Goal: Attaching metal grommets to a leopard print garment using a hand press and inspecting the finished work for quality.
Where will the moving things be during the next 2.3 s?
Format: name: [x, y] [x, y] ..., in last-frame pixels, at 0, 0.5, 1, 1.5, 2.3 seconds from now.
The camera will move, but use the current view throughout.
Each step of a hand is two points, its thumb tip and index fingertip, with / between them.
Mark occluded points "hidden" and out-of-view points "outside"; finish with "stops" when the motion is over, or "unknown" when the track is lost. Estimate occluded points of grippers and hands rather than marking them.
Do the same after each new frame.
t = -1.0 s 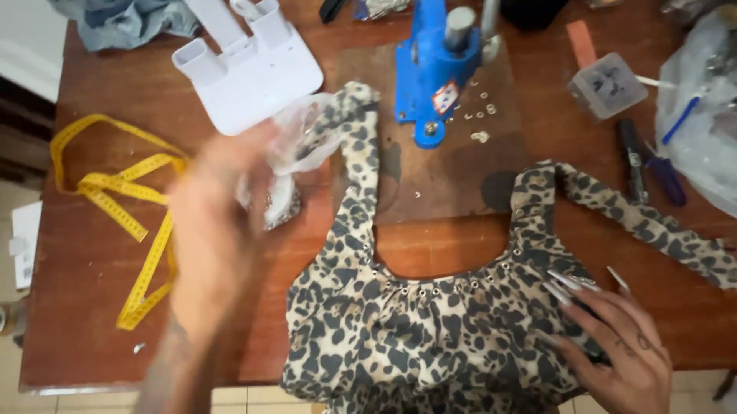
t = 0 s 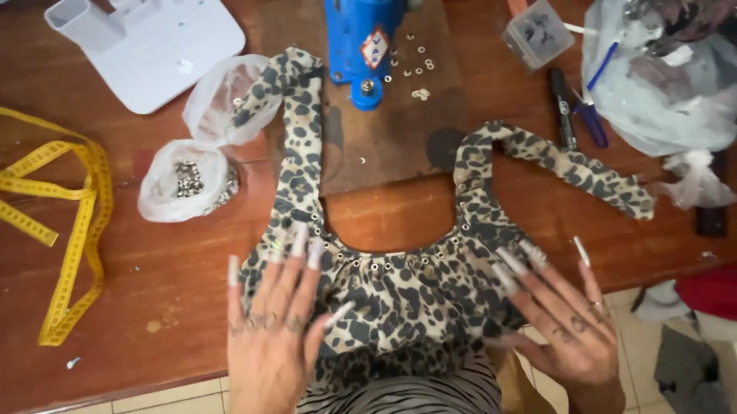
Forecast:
leopard print garment: [391, 297] [391, 305] [387, 314] [394, 317] [386, 324]
left hand: [343, 319]/[321, 263] [324, 311]/[314, 269] [369, 331]/[356, 298] [422, 364]/[424, 335] [421, 318]/[371, 341]
right hand: [488, 340]/[509, 290] [474, 323]/[470, 249] [420, 333]/[416, 270] [467, 237]/[438, 233] [417, 223]/[400, 205]

